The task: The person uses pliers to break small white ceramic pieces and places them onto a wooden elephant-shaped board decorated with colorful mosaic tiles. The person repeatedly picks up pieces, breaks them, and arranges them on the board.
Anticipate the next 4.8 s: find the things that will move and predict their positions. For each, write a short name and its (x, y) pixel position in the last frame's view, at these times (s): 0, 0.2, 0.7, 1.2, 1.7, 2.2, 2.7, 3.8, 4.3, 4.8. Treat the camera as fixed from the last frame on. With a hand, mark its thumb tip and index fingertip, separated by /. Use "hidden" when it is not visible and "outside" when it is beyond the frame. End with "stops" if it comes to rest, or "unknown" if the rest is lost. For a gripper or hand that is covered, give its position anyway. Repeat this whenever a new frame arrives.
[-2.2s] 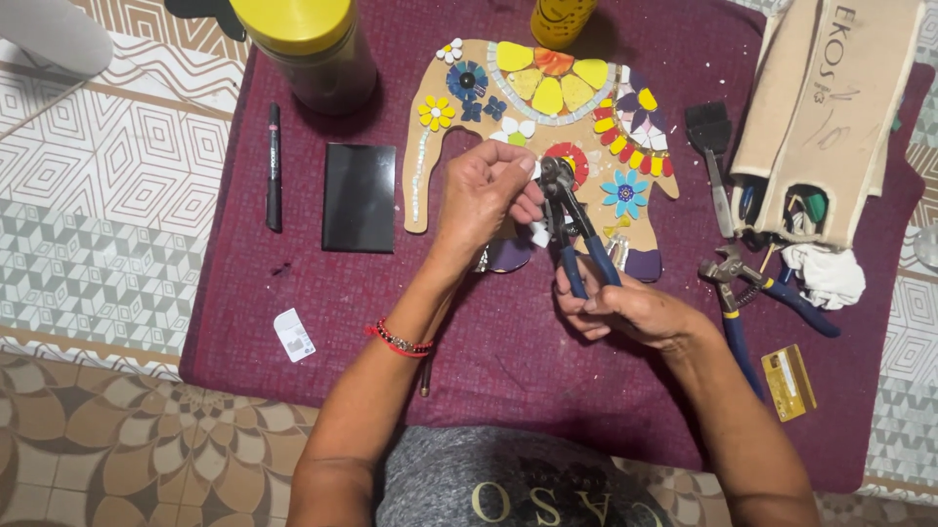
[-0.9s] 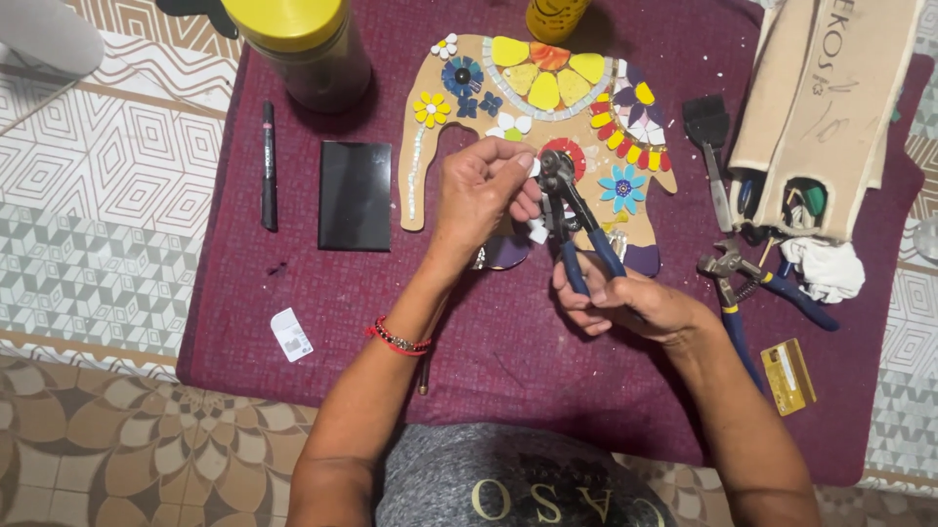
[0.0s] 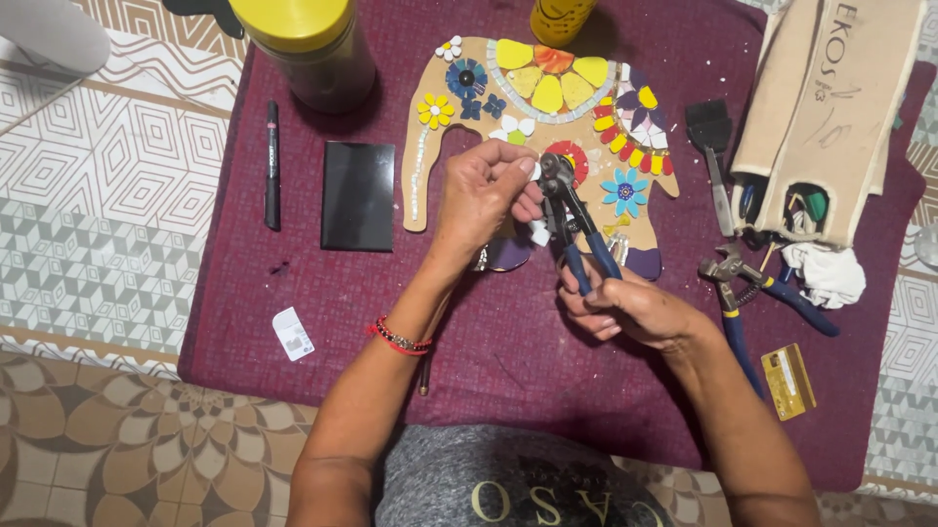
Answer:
right hand: (590, 307)/(568, 291) (595, 302)/(571, 285) (604, 315)/(558, 288) (600, 316)/(562, 293) (604, 315)/(562, 291) (597, 304)/(579, 308) (614, 293)/(588, 286) (609, 311)/(558, 281) (603, 297)/(567, 285) (609, 300)/(567, 285)

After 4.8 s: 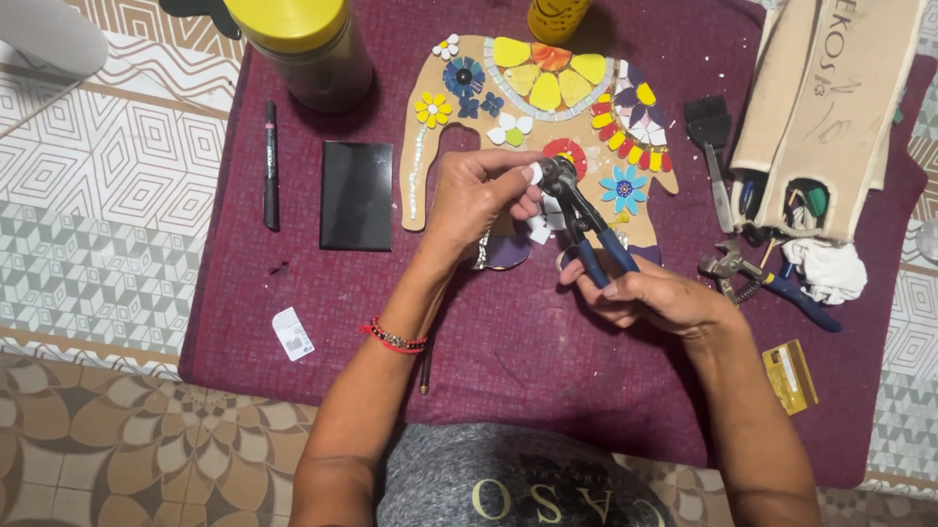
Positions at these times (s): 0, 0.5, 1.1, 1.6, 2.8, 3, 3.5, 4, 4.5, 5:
blue-handled wheeled tile nippers: (582, 220) (604, 193) (601, 193) (597, 197) (594, 199) (587, 205) (582, 214) (583, 204) (591, 200) (591, 201)
small white rounded ceramic petal: (535, 173) (538, 149) (537, 150) (538, 155) (531, 154) (533, 158) (536, 163) (537, 162) (532, 159) (530, 153)
left hand: (527, 173)/(538, 153) (522, 182)/(539, 127) (513, 156)/(543, 135) (516, 145)/(545, 138) (534, 160)/(535, 129) (539, 163)/(533, 139) (538, 170)/(537, 151) (542, 171)/(529, 126) (533, 160)/(525, 132) (531, 154)/(534, 136)
right hand: (608, 297)/(566, 282) (622, 269)/(586, 261) (621, 271)/(585, 260) (616, 276)/(580, 263) (613, 283)/(574, 265) (607, 292)/(566, 271) (596, 301)/(558, 277) (589, 281)/(570, 274) (602, 282)/(564, 262) (601, 286)/(565, 264)

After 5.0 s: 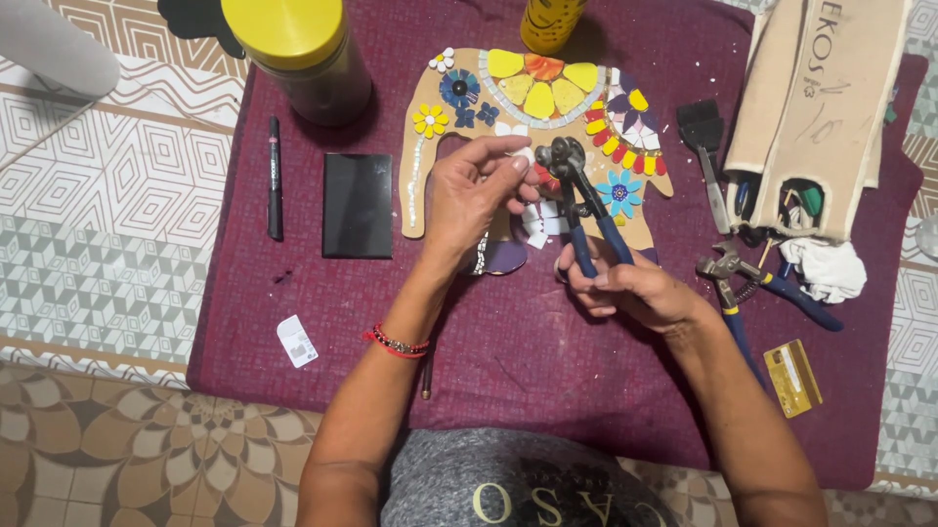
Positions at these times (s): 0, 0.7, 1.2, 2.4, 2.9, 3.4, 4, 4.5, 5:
blue-handled wheeled tile nippers: (585, 205) (572, 217) (573, 218) (571, 216) (574, 218) (572, 218) (629, 173) (612, 189) (611, 197)
left hand: (524, 161)/(526, 143) (532, 171)/(529, 154) (527, 171)/(527, 152) (526, 169)/(528, 154) (528, 169)/(530, 153) (525, 171)/(527, 154) (534, 179)/(536, 146) (533, 179)/(523, 129) (515, 170)/(517, 164)
right hand: (596, 287)/(561, 267) (588, 305)/(547, 276) (583, 294)/(551, 277) (581, 293)/(561, 299) (591, 305)/(540, 271) (579, 299)/(553, 289) (609, 234)/(620, 209) (594, 230)/(655, 177) (576, 237)/(645, 183)

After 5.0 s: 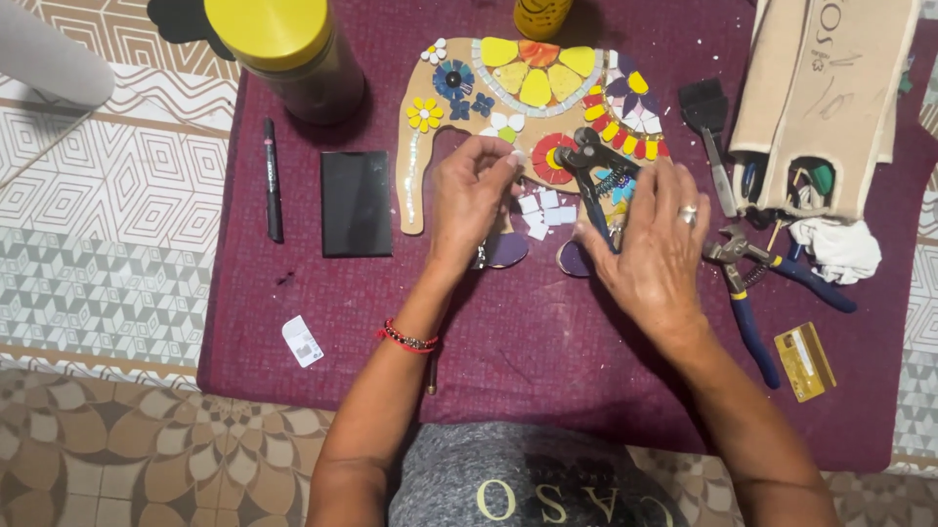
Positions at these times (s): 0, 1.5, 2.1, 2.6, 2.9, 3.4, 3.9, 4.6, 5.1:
small white rounded ceramic petal: (517, 157) (522, 136) stops
left hand: (512, 162)/(513, 155) (495, 162)/(478, 97) (496, 163)/(484, 97) (486, 160)/(481, 95) (485, 160)/(476, 94) (495, 168)/(490, 97) (496, 167)/(495, 96) (486, 157)/(482, 95) (487, 158)/(480, 96)
right hand: (577, 228)/(646, 169) (526, 143)/(525, 138) (528, 141)/(540, 145) (523, 137)/(538, 140) (555, 120)/(539, 102) (555, 139)/(537, 71) (555, 130)/(539, 65) (554, 124)/(550, 58) (557, 131)/(543, 67)

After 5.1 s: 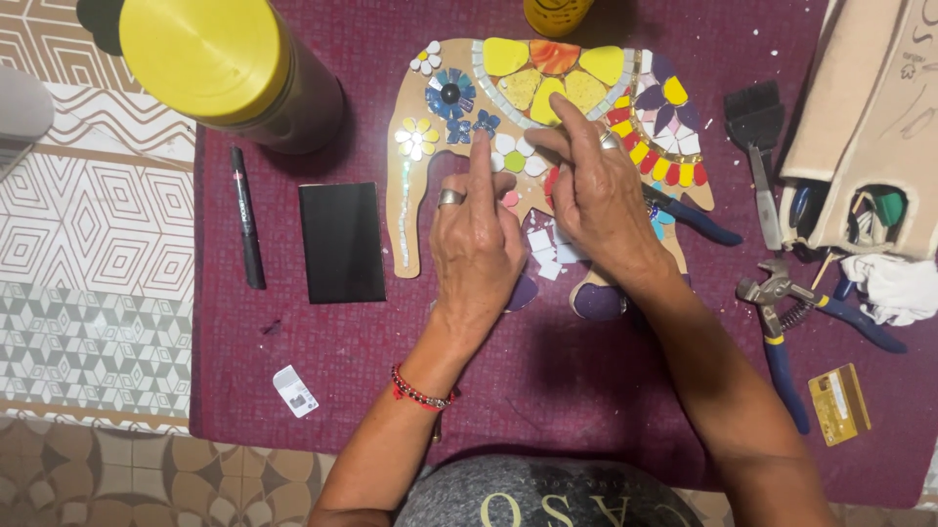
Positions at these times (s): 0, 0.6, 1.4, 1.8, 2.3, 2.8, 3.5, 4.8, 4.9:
blue-handled wheeled tile nippers: (654, 212) (654, 212) (654, 212) (638, 225) (654, 213) (593, 183) (620, 166) (590, 217) (590, 216)
small white rounded ceramic petal: (525, 145) (523, 144) (535, 157) (520, 160) (594, 195) (565, 150) (525, 151) (523, 162) (523, 160)
left hand: (490, 199)/(479, 141) (493, 206)/(489, 139) (532, 169)/(529, 151) (518, 178)/(520, 156) (600, 208)/(596, 186) (557, 169)/(550, 152) (525, 163)/(532, 132) (516, 176)/(528, 154) (515, 174)/(528, 152)
right hand: (574, 167)/(559, 100) (528, 144)/(523, 94) (547, 169)/(569, 121) (592, 237)/(627, 191) (598, 203)/(647, 145) (549, 225)/(584, 124) (608, 267)/(611, 255) (606, 304)/(583, 305) (607, 304)/(586, 303)

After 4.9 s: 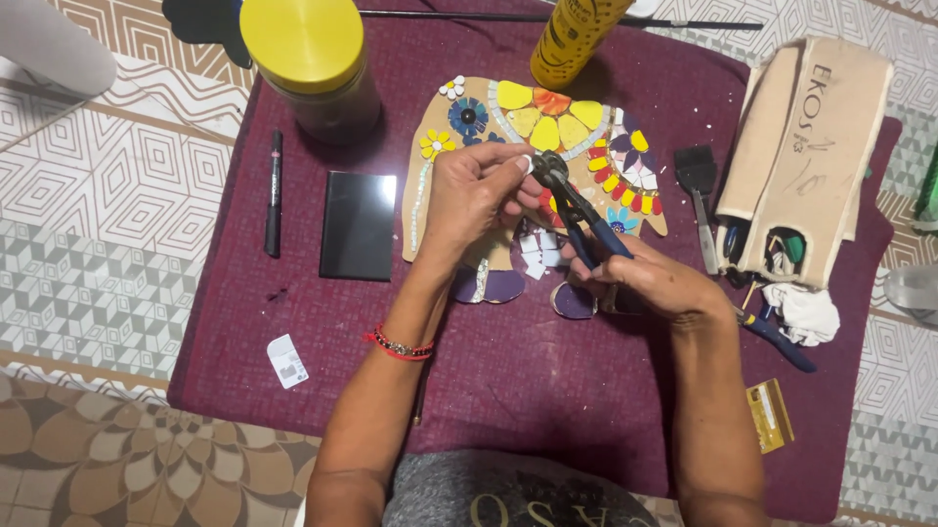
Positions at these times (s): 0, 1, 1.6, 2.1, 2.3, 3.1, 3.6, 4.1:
right hand: (591, 275)/(573, 276) (589, 276)/(583, 288) (589, 278)/(577, 289) (594, 277)/(589, 290) (597, 280)/(583, 287) (597, 273)/(596, 290) stops

